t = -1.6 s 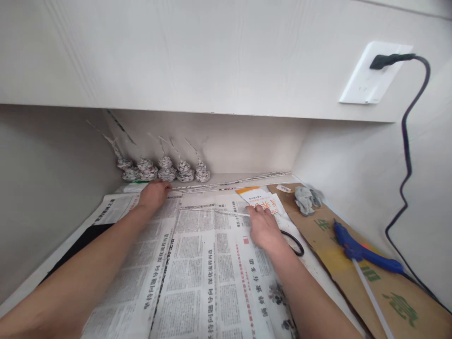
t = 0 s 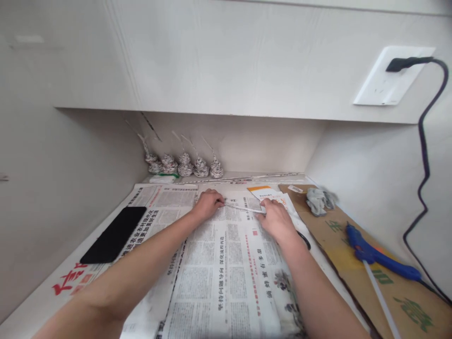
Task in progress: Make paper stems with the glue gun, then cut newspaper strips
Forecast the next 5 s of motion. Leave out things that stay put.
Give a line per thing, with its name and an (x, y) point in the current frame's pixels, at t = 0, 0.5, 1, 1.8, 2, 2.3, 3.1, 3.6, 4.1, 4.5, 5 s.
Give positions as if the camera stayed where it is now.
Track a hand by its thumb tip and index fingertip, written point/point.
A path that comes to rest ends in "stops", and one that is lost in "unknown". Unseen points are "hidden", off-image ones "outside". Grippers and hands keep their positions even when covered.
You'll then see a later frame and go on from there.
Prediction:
black scissors: (304, 241) (304, 241) (304, 241) (304, 241) (304, 241) (304, 241) (282, 239) (279, 239) (289, 226) (284, 226) (284, 226)
thin rolled paper stem: (244, 209) (240, 179) hidden hidden hidden hidden hidden hidden hidden hidden hidden
left hand: (222, 202)/(223, 201) (224, 183)/(226, 181) (224, 219)/(226, 219) (200, 221)/(204, 222) (200, 221)/(204, 222) (200, 222)/(204, 222) (201, 222)/(202, 225) (201, 222)/(201, 225) (202, 222)/(200, 226) (199, 219)/(201, 222) (183, 253)/(182, 226)
right hand: (259, 213)/(262, 205) (262, 211)/(264, 208) (259, 210)/(256, 210) (239, 189)/(242, 186) (231, 189)/(234, 187) (221, 207)/(220, 206) (275, 224)/(276, 221) (291, 241)/(287, 228) (297, 229)/(299, 216) (258, 206)/(258, 202) (223, 222)/(223, 223)

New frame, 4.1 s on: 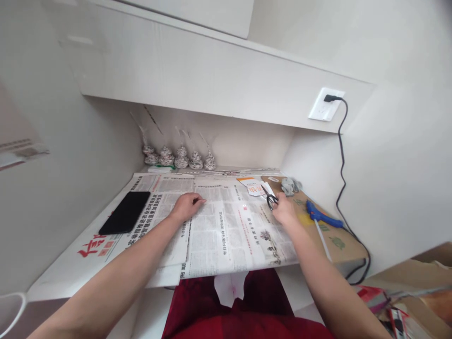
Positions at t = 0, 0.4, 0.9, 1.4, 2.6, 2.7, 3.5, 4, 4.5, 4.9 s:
newspaper with red masthead: (150, 217) (150, 217) (150, 217) (158, 231) (168, 229) (174, 227) (190, 219) (189, 221) (189, 223) (191, 228)
black smartphone: (126, 212) (126, 212) (126, 212) (126, 212) (137, 208) (132, 207) (122, 209) stops
left hand: (205, 200)/(203, 204) (203, 198)/(203, 201) (192, 222)/(189, 203) (177, 214)/(182, 206) (151, 212)/(164, 203) (147, 211)/(160, 202) (166, 206)/(165, 198) (171, 209)/(170, 204) (172, 209)/(170, 204) (174, 211)/(174, 205)
right hand: (275, 204)/(276, 195) (248, 189)/(247, 186) (221, 201)/(220, 202) (219, 201)/(219, 204) (203, 209)/(206, 214) (206, 207)/(209, 212) (221, 198)/(225, 201) (225, 205)/(228, 208) (225, 212)/(229, 215) (224, 193)/(223, 190)

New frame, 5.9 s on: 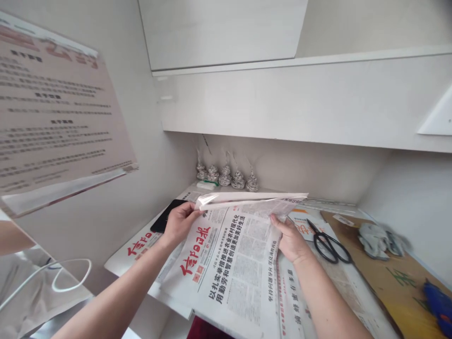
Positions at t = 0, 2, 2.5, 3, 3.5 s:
newspaper with red masthead: (233, 254) (245, 238) (244, 239) (237, 244) (235, 247)
left hand: (203, 211)/(202, 211) (199, 217)/(206, 217) (199, 214)/(213, 215) (189, 218)/(195, 203) (203, 229)/(206, 216)
right hand: (272, 216)/(268, 209) (284, 215)/(284, 215) (283, 216)/(281, 215) (281, 215)/(280, 216) (277, 217)/(277, 214)

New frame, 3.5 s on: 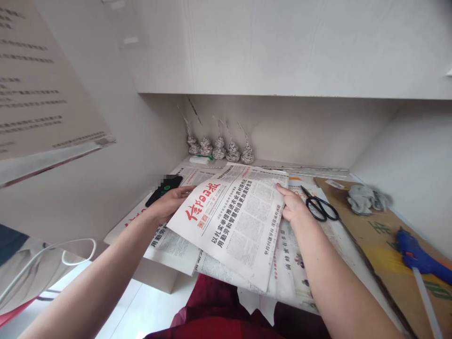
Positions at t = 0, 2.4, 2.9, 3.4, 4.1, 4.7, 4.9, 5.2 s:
black scissors: (316, 205) (316, 205) (316, 205) (319, 207) (322, 209) (324, 202) (327, 204) (332, 208)
newspaper with red masthead: (232, 215) (258, 209) (263, 209) (266, 212) (258, 210) stops
left hand: (199, 200)/(200, 189) (254, 122)/(251, 122) (258, 198)/(258, 183) (250, 210)/(250, 197) (246, 206)/(245, 195) stops

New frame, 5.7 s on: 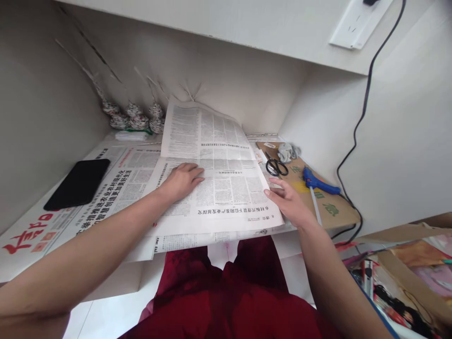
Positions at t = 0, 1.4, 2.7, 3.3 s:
left hand: (202, 177)/(203, 170) (222, 230)/(223, 206) (219, 222)/(224, 207) (219, 219)/(223, 206)
right hand: (265, 190)/(268, 180) (278, 205)/(274, 190) (282, 212)/(277, 198) (282, 212)/(282, 191)

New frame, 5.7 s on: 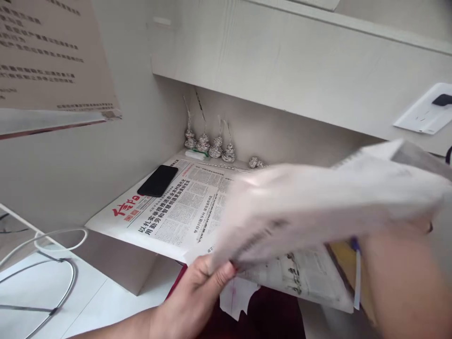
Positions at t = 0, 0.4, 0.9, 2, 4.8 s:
newspaper with red masthead: (325, 207) (195, 198) (216, 215) (241, 234) hidden
left hand: (232, 259)/(250, 248) (153, 213)/(166, 206) (207, 247)/(206, 242) (237, 282)/(249, 321) unknown
right hand: (342, 151)/(321, 154) (250, 163)/(246, 165) (266, 204)/(270, 213) (282, 205)/(288, 207) unknown

